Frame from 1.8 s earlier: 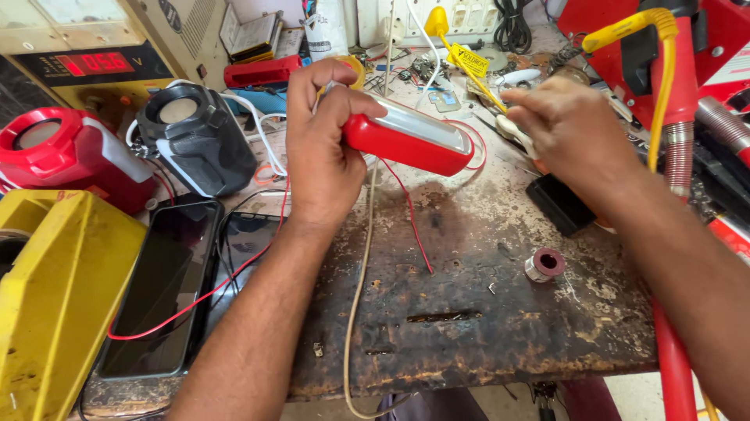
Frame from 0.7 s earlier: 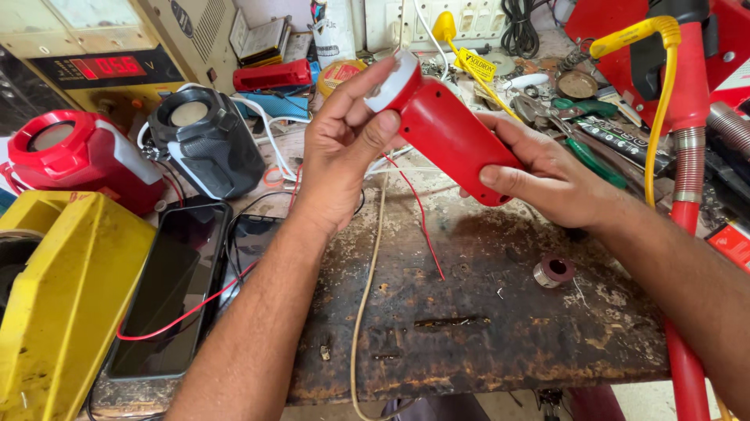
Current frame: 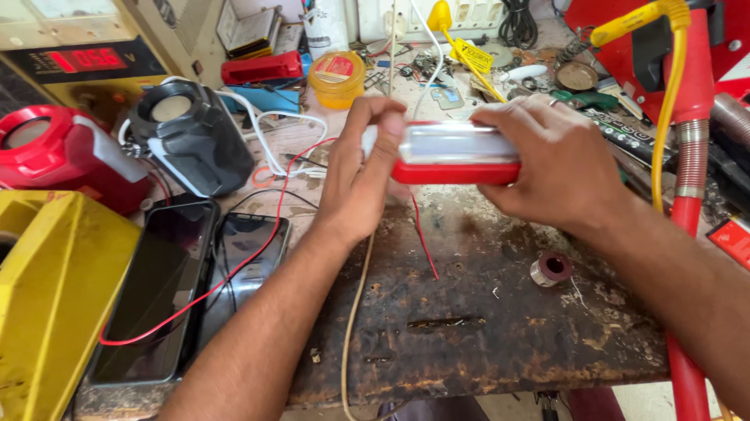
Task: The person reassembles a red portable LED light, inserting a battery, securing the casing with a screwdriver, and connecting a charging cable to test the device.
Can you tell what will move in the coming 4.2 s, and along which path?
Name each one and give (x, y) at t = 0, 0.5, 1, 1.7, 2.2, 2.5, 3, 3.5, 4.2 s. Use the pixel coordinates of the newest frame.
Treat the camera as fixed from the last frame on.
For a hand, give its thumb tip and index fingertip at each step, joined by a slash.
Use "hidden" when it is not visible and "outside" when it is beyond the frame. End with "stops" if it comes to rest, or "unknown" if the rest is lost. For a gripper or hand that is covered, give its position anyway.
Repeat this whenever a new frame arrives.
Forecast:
red portable LED light: (445, 153) (463, 154) (539, 74) (555, 58) (537, 105) (514, 122) (484, 135) stops
white charging cable: hidden hidden hidden (456, 136) (412, 121) (386, 183) (469, 266) (483, 285) (464, 275)
orange rubber band: (262, 177) (262, 177) (262, 177) hidden hidden hidden (512, 91) (524, 51) hidden
left hand: (392, 117)/(405, 120) (366, 116)/(383, 149) (372, 104)/(404, 96) (357, 110)/(352, 99) (272, 37)/(256, 42) (338, 4)/(304, 2) (486, 170)/(483, 172) (485, 171)/(493, 165) (417, 70)/(416, 64)
right hand: (482, 176)/(479, 109) (481, 183)/(484, 121) (486, 145)/(512, 82) (510, 110)/(532, 79) (516, 110)/(507, 101) (486, 128)/(489, 114) (499, 106)/(494, 100) (510, 81)/(484, 83) (469, 130)/(445, 123)

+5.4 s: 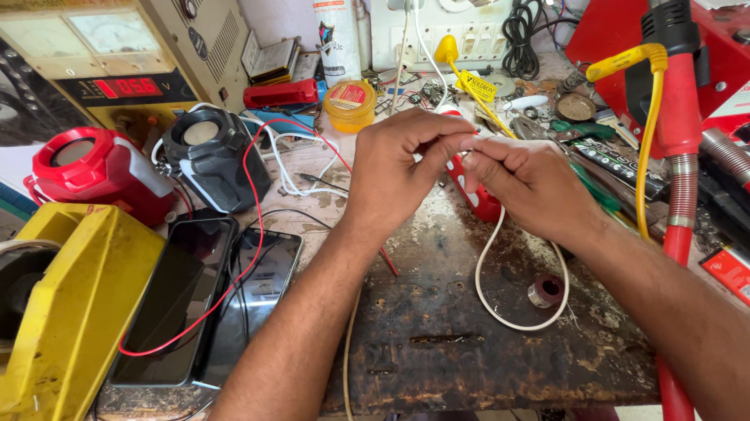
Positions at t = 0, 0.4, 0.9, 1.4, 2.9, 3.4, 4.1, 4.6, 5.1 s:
red portable LED light: (471, 187) (471, 187) (471, 187) (471, 187) (439, 160) (436, 161) (440, 163) (439, 159) (435, 139)
white charging cable: (483, 298) (483, 287) (477, 279) (471, 257) (425, 128) (422, 118) (421, 124) stops
left hand: (464, 135)/(466, 118) (433, 113)/(433, 107) (432, 122)/(418, 78) (411, 115)/(403, 81) (454, 187)/(440, 161) (450, 168)/(430, 150) (438, 176)/(424, 155) (442, 172)/(420, 158) (487, 241)/(501, 180)
right hand: (468, 160)/(454, 146) (474, 164)/(466, 158) (486, 144)/(479, 145) (504, 109)/(499, 118) (384, 69)/(382, 75) (401, 70)/(401, 84) (401, 66)/(400, 80) (396, 59)/(395, 77) (397, 53)/(395, 68)

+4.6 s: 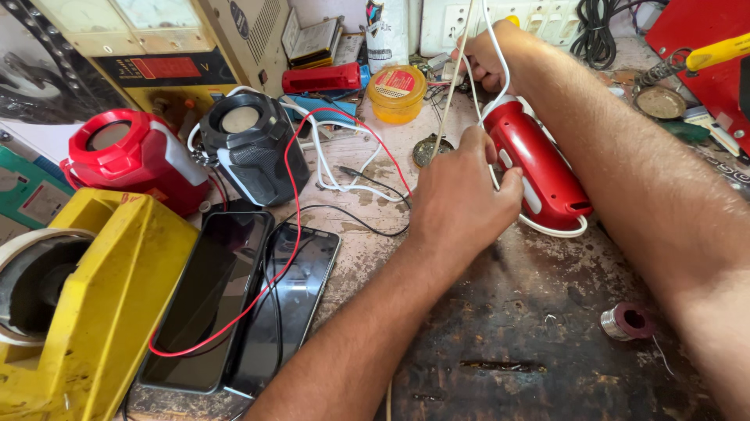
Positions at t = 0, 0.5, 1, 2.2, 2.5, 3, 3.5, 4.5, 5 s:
red portable LED light: (536, 164) (525, 139) (521, 145) (517, 136) (517, 137) (503, 188) (507, 198) (508, 207) (509, 209)
white charging cable: (479, 117) (480, 120) (480, 122) (467, 114) (471, 106) (472, 106) (469, 103) (482, 115) (481, 118)
left hand: (517, 173)/(489, 155) (568, 256)/(591, 186) (572, 211)/(582, 190) (548, 190)/(502, 147) (504, 198)/(479, 135) (448, 194)/(490, 157) (476, 174)/(506, 154) (459, 204)/(499, 173) (459, 205)/(501, 173)
right hand: (460, 41)/(458, 61) (461, 34)/(458, 50) (463, 40)/(460, 48) (463, 45)/(464, 52) (464, 44)/(463, 55) (464, 37)/(461, 56) (465, 39)/(461, 58) (466, 60)/(466, 75) (460, 59)/(460, 76)

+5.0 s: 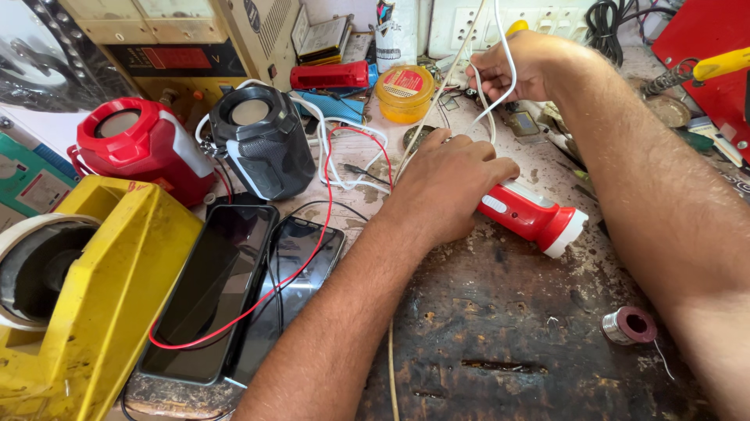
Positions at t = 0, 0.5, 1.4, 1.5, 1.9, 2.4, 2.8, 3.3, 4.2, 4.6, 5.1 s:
white charging cable: (490, 119) (489, 114) (487, 111) (486, 111) (483, 108) stops
left hand: (466, 206)/(510, 175) (468, 203)/(514, 174) (471, 203)/(516, 176) (471, 203)/(515, 177) (473, 201)/(516, 174) (472, 201)/(515, 175) (473, 202)/(516, 175) (472, 204)/(515, 177) (473, 210)/(516, 177) (472, 222)/(515, 175) (473, 221)/(515, 174)
right hand: (471, 60)/(470, 76) (471, 48)/(468, 66) (476, 41)/(469, 56) (476, 41)/(473, 55) (469, 48)/(469, 57) (475, 43)/(467, 54) (474, 45)/(467, 55) (480, 40)/(474, 53) (480, 41)/(473, 53) (474, 48)/(469, 60) (476, 39)/(470, 51)

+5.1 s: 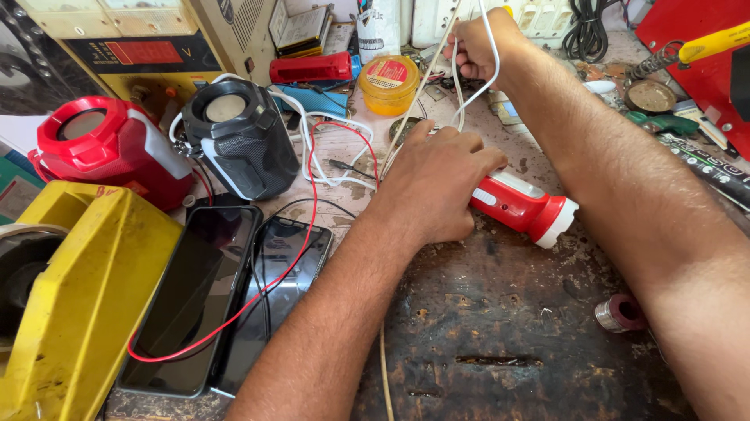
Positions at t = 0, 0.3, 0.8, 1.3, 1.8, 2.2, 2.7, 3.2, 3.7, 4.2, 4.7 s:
left hand: (460, 215)/(499, 165) (459, 215)/(500, 166) (459, 216)/(500, 165) (460, 214)/(501, 165) (460, 214)/(501, 165) (461, 213)/(503, 166) (461, 214)/(503, 166) (461, 215)/(501, 166) (461, 213)/(502, 158) (464, 217)/(519, 156) (505, 225)/(518, 124)

